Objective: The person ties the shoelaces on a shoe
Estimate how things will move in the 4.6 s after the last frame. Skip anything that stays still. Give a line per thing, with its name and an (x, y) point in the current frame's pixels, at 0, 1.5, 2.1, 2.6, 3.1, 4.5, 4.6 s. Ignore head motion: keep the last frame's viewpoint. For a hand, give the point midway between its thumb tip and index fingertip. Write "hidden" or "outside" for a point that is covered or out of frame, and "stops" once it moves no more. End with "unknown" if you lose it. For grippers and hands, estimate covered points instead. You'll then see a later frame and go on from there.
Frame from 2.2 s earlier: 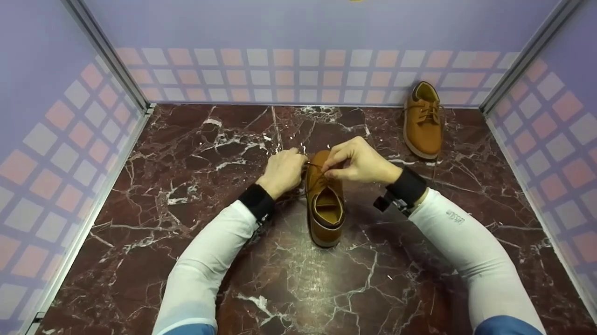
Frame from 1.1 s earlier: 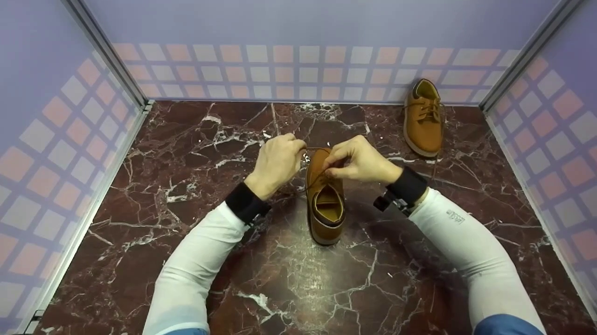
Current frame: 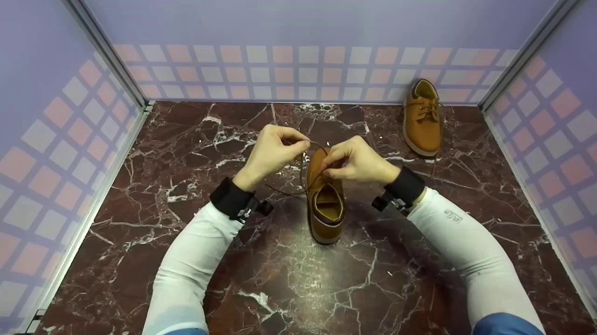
left hand: (305, 141) (331, 186) (352, 201) (317, 173) (322, 172) stops
right hand: (321, 168) (322, 164) (322, 164) (322, 164) (323, 168) (338, 171) (339, 169)

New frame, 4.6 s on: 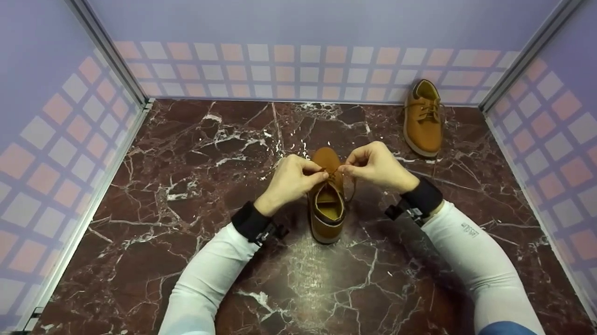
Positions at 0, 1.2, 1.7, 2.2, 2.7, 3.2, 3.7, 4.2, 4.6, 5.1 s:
left hand: (323, 170) (325, 170) (323, 169) (324, 170) (324, 170) (324, 163) (322, 164) (316, 169) (312, 176) (307, 178)
right hand: (340, 169) (327, 169) (324, 172) (325, 170) (327, 164) (333, 162) (337, 161) (343, 163) (350, 167) (352, 175)

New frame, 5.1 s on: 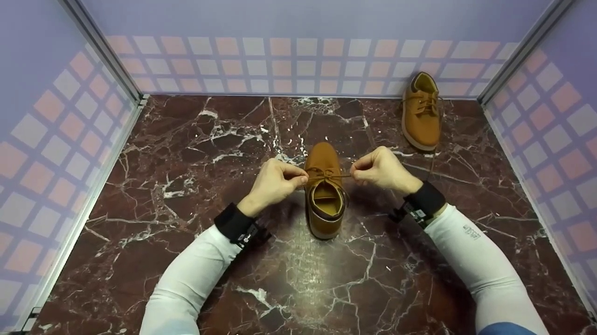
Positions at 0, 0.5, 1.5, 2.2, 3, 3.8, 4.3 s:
tan lace-up shoe: (324, 189) (324, 190) (324, 189) (318, 184) (299, 152) (293, 137) (294, 137)
left hand: (304, 174) (302, 174) (291, 171) (295, 165) (275, 131) (271, 116) (280, 120)
right hand: (350, 171) (351, 175) (345, 176) (334, 169) (311, 137) (298, 124) (304, 128)

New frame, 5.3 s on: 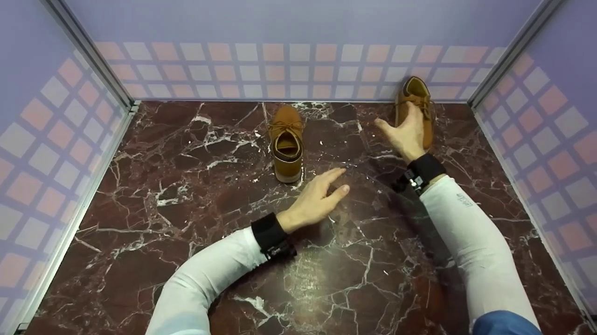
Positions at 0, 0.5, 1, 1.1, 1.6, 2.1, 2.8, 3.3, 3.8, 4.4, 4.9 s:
tan lace-up shoe: (416, 110) (413, 112) (413, 114) (411, 114) (399, 119) (369, 136) (341, 151) (344, 155) (343, 161) (344, 161) (347, 163)
left hand: (342, 174) (344, 176) (339, 160) (338, 157) (340, 157) (338, 156) (336, 154) (332, 155) (331, 164) (333, 176) (328, 176)
right hand: (388, 108) (407, 118) (412, 125) (410, 126) (400, 133) (374, 150) (346, 173) (339, 182) (348, 160) (341, 112) (354, 118)

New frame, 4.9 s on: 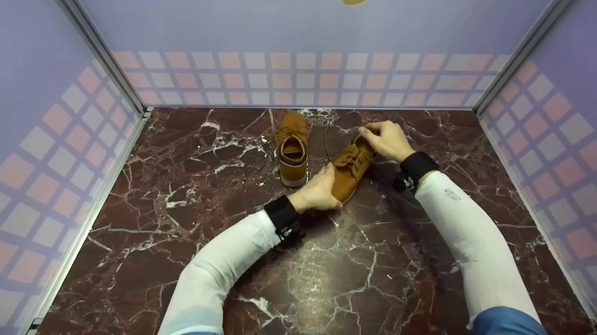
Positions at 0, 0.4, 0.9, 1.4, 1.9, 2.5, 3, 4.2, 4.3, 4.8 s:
tan lace-up shoe: (351, 167) (356, 174) (364, 183) (358, 194) (345, 185) stops
left hand: (332, 180) (322, 175) (320, 171) (336, 186) (330, 175) (321, 181) (331, 178) (335, 144) (336, 144) (344, 143)
right hand: (359, 124) (375, 147) (372, 169) (367, 185) (353, 183) (364, 176) (356, 176) (373, 142) (374, 140) (373, 133)

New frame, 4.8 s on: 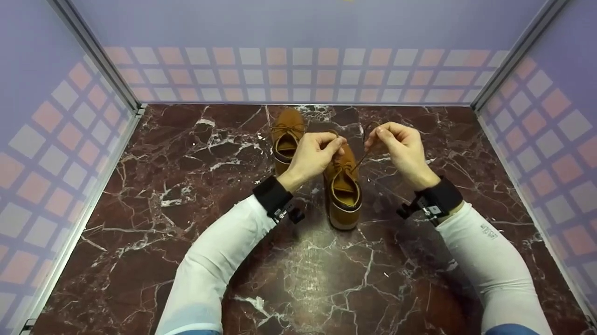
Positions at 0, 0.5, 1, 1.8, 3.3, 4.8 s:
left hand: (341, 140) (349, 140) (351, 156) (352, 148) (346, 147) (346, 156)
right hand: (370, 130) (365, 125) (346, 124) (352, 154) (356, 152) (347, 167)

